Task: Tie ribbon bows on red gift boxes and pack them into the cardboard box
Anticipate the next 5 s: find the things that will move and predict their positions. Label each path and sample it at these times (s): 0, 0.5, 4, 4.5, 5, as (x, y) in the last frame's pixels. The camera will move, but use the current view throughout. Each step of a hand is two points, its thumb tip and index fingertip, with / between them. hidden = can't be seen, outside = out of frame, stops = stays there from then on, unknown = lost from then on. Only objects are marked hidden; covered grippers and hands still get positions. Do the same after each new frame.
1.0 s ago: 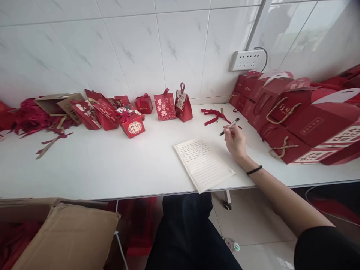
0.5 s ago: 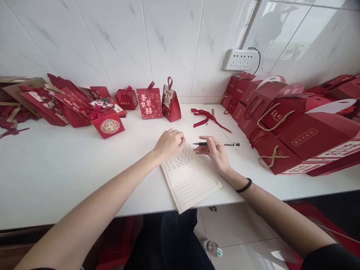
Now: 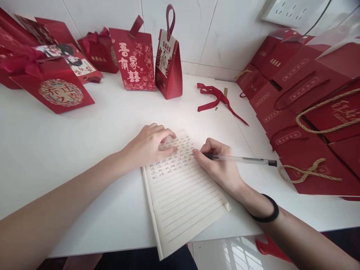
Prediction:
clear pen with black grip: (236, 159) (235, 152) hidden hidden (218, 129)

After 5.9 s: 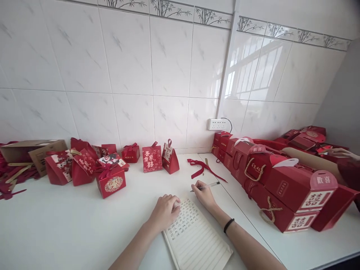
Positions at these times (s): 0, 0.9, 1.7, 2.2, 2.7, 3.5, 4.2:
clear pen with black grip: (205, 187) (206, 188) (205, 192) hidden hidden (211, 190) (204, 195)
left hand: (177, 206)/(180, 205) (179, 208)/(182, 205) (184, 214)/(183, 206) (185, 214)/(183, 206) (184, 213)/(183, 206) (182, 212)/(182, 206) (179, 209)/(181, 206)

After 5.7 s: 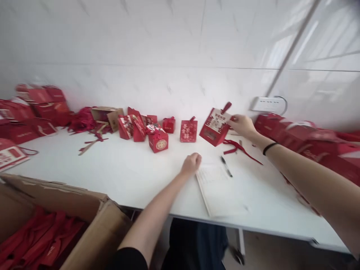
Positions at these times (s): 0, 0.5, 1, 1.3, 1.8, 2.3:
red gift box with wedding couple picture: (215, 127) (199, 166) (176, 221) (176, 234) (176, 266) (181, 266)
left hand: (199, 158)/(202, 160) (169, 126)/(175, 134) (175, 183)/(175, 184) (181, 192)/(178, 195) (183, 215)/(194, 210) (183, 222)/(201, 204)
right hand: (228, 123)/(227, 123) (222, 154)/(219, 148) (192, 189)/(187, 185) (197, 210)/(196, 206) (192, 224)/(192, 222) (198, 225)/(199, 226)

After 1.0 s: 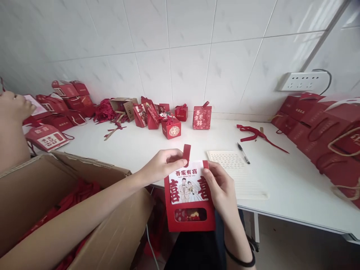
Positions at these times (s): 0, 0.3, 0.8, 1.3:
red gift box with wedding couple picture: (190, 195) (190, 205) (190, 227) (195, 228)
left hand: (188, 162)/(188, 164) (194, 169)/(191, 172) (197, 187)/(207, 184) (196, 193)/(215, 178)
right hand: (205, 168)/(200, 165) (210, 186)/(209, 183) (205, 196)/(206, 194) (212, 196)/(212, 197)

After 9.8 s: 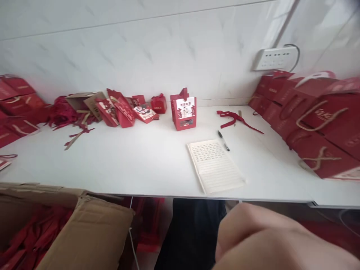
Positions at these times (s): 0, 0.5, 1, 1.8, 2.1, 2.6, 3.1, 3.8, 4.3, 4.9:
clear pen with black grip: (223, 140) (223, 140) (223, 140) (243, 137) (247, 142) (250, 147) (248, 147) (253, 146) (238, 153) (231, 152)

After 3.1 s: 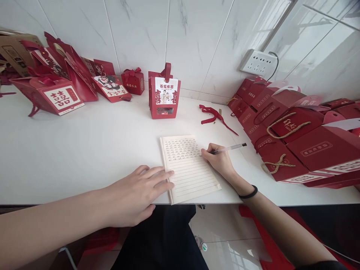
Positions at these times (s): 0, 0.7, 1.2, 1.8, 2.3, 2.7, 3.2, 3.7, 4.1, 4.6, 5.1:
clear pen with black grip: (226, 149) (231, 148) (215, 154) (208, 151) stops
red double-happiness box with ribbon bow: (51, 94) (51, 94) (51, 94) (49, 99) (63, 103) (113, 134) (126, 181) (136, 168) (138, 170) (138, 170) (137, 178)
left hand: (151, 201)/(173, 189) (152, 203)/(173, 189) (157, 211)/(176, 177) (49, 95)/outside (61, 106)/(30, 87) (90, 147)/(104, 116) (110, 183)/(141, 147) (121, 152)/(124, 158) (125, 171)/(121, 169) (125, 170)/(115, 173) (130, 169)/(126, 172)
right hand: (203, 151)/(212, 157) (208, 150)/(219, 155) (212, 143)/(206, 136) (214, 141)/(211, 139) (212, 143)/(210, 142) (218, 141)/(215, 140) (114, 215)/(109, 206) (103, 189)/(96, 192) (98, 192)/(85, 203) (96, 195)/(83, 213) (93, 208)/(91, 203)

